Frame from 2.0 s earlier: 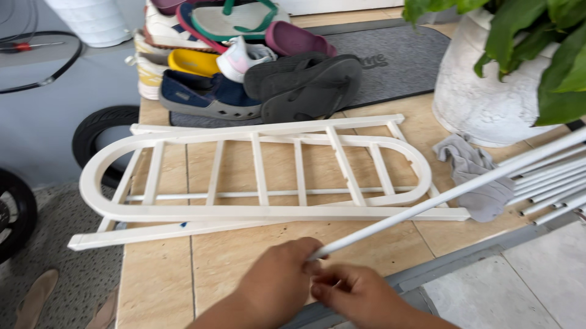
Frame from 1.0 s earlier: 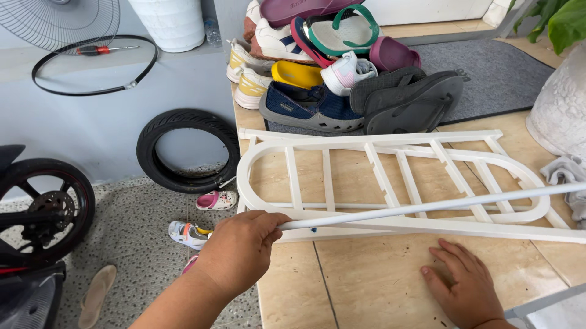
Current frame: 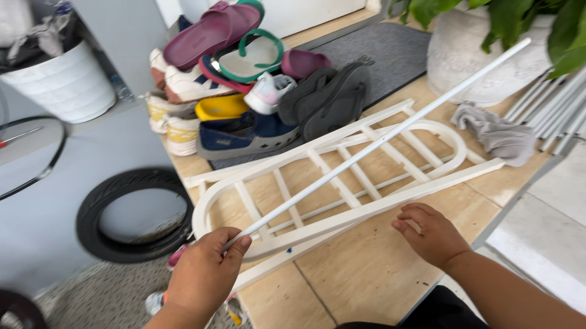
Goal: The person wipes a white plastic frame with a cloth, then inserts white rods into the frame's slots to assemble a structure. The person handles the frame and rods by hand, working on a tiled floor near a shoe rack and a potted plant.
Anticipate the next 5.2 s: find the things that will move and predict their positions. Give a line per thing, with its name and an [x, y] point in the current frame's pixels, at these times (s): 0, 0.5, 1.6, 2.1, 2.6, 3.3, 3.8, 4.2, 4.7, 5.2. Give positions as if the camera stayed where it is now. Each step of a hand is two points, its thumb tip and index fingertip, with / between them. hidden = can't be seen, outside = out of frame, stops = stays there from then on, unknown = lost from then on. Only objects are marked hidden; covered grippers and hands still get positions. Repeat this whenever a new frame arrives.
white rod: [380, 142] [351, 83] [218, 56] [263, 161] [274, 175] [226, 193] [203, 140] [226, 190] [222, 210] [207, 179]
white arched plastic frame: [334, 178] [330, 171] [441, 4] [442, 167] [429, 192] [435, 216] [435, 216] [435, 216] [444, 234] [439, 211]
left hand: [249, 238]/[241, 240] [239, 208]/[232, 218] [176, 189]/[177, 186] [115, 220]/[98, 240] [151, 216]/[131, 234] [139, 185]/[106, 173] [328, 231]/[302, 202] [340, 221]/[343, 221] [322, 224]/[325, 227] [295, 182]/[296, 188]
right hand: [394, 225]/[400, 215] [369, 212]/[369, 196] outside [521, 181]/[489, 193] [453, 204]/[457, 216] [368, 214]/[371, 211] [367, 219]/[369, 219] [385, 250]/[403, 230] [477, 268]/[487, 278] [478, 231]/[462, 233]

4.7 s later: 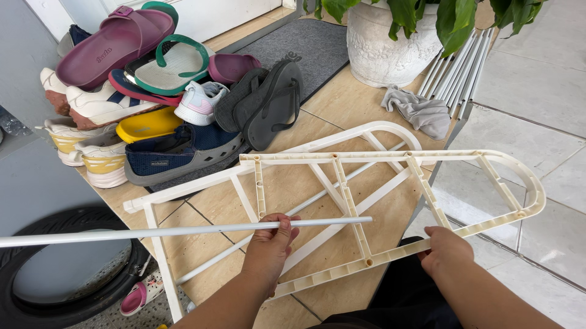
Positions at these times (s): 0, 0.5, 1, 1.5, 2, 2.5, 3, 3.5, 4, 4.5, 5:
white rod: [179, 230] [154, 202] [17, 189] [129, 125] [164, 121] [9, 129] [48, 138] [103, 157] outside outside outside
white arched plastic frame: [398, 203] [392, 184] [407, 108] [370, 99] [321, 124] [299, 97] [351, 91] [419, 110] hidden outside outside
left hand: [288, 220]/[291, 222] [253, 184]/[255, 190] [52, 155]/[58, 169] [199, 153]/[188, 162] [228, 142]/[211, 143] outside/[18, 103] outside outside/[62, 148] outside outside outside
right hand: [428, 226]/[437, 232] [423, 194]/[411, 198] [444, 123]/[438, 123] [430, 98]/[419, 97] [293, 161]/[293, 165] [286, 123]/[280, 131] [322, 111]/[320, 127] [355, 166]/[371, 182] [261, 241]/[282, 221] outside outside

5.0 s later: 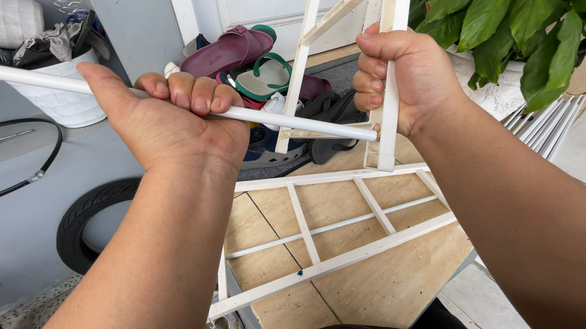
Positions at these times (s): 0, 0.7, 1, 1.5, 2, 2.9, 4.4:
white rod: [174, 101] [174, 105] [161, 117] [160, 126] [164, 107] [174, 153] [220, 151]
white arched plastic frame: [353, 23] [358, 24] [347, 28] [350, 26] [344, 33] [355, 35] [368, 30]
left hand: [70, 73]/[156, 101] [101, 74]/[178, 113] [124, 92]/[187, 131] [180, 100]/[232, 140] [207, 91]/[244, 128] [243, 146]/[209, 148] [323, 123]/[324, 95]
right hand: [363, 36]/[372, 35] [350, 88]/[362, 79] [337, 110]/[349, 96] [342, 90]/[353, 78] [336, 105]/[348, 95] [359, 102]/[369, 90] [450, 18]/[404, 50]

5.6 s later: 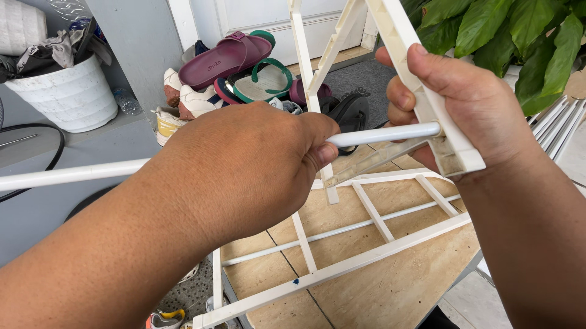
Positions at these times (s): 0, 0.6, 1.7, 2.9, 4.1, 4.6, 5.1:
white rod: [201, 162] [198, 167] [197, 162] [201, 134] [239, 77] [238, 127] [248, 190]
white arched plastic frame: [348, 37] [353, 35] [362, 40] [369, 37] [455, 42] [458, 52] [443, 54]
left hand: [327, 148]/[321, 145] [324, 160]/[307, 164] [320, 155]/[327, 157] [315, 131]/[284, 147] [268, 149]/[189, 76] [203, 134]/[187, 107] [288, 181]/[273, 177]
right hand: [421, 48]/[379, 59] [404, 64]/[378, 66] [400, 71]/[378, 65] [413, 71]/[393, 61] [477, 92]/[486, 47] [480, 118]/[487, 75] [447, 134]/[463, 109]

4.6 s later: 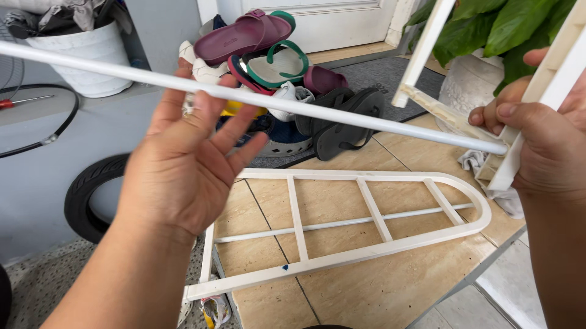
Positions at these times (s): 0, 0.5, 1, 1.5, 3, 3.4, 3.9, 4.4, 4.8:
white rod: [243, 96] [249, 168] [270, 146] [296, 177] [253, 207] [256, 227] [303, 238] [313, 236] [356, 268]
white arched plastic frame: [499, 37] [480, 43] [512, 28] [518, 33] [481, 45] [480, 69] [471, 89] [468, 90] [464, 103]
white arched plastic frame: [339, 215] [339, 215] [339, 215] [333, 210] [73, 156] [86, 184] [76, 177] [81, 178] [73, 188]
left hand: [202, 97]/[191, 70] [291, 163]/[276, 158] [376, 249]/[357, 220] [369, 250]/[356, 240] outside/[2, 223] outside/[6, 250] outside/[25, 236] outside/[26, 238] [0, 255]/[14, 251]
right hand: [513, 115]/[529, 66] [472, 132]/[493, 107] [497, 124]/[515, 119] [501, 127]/[518, 122] [479, 140]/[493, 140] [482, 161]/[495, 161] [477, 171]/[484, 172] [472, 171]/[483, 165] [466, 167]/[489, 179]

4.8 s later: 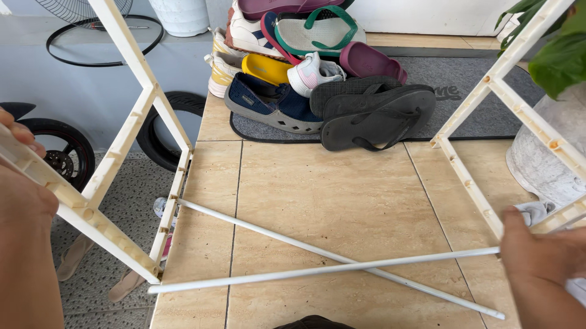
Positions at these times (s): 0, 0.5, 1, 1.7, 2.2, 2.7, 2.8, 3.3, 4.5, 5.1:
white rod: [330, 270] [334, 288] [361, 253] [366, 252] [356, 250] [351, 247] [349, 247] [344, 246] stops
white arched plastic frame: [540, 123] [528, 120] [557, 118] [439, 159] [439, 159] [439, 159] hidden hidden hidden hidden
white arched plastic frame: [87, 105] [85, 102] [125, 89] [152, 86] [159, 115] [145, 146] [142, 148] [134, 145] [124, 155] [147, 142]
left hand: [6, 138]/[20, 139] outside/[11, 136] outside/[26, 134] [140, 160]/[124, 157] [168, 210]/[183, 218] [154, 209]/[172, 226] [150, 209]/[170, 226] [140, 210]/[169, 223] [139, 221]/[164, 228] [184, 220]/[181, 221]
right hand: [510, 210]/[541, 236] [559, 191]/[558, 193] [580, 204]/[561, 216] [301, 275]/[292, 254] [272, 271]/[262, 252] [272, 253]/[259, 243] [274, 252]/[261, 243] [270, 253]/[260, 247] [262, 252]/[264, 251] [279, 241]/[287, 231]

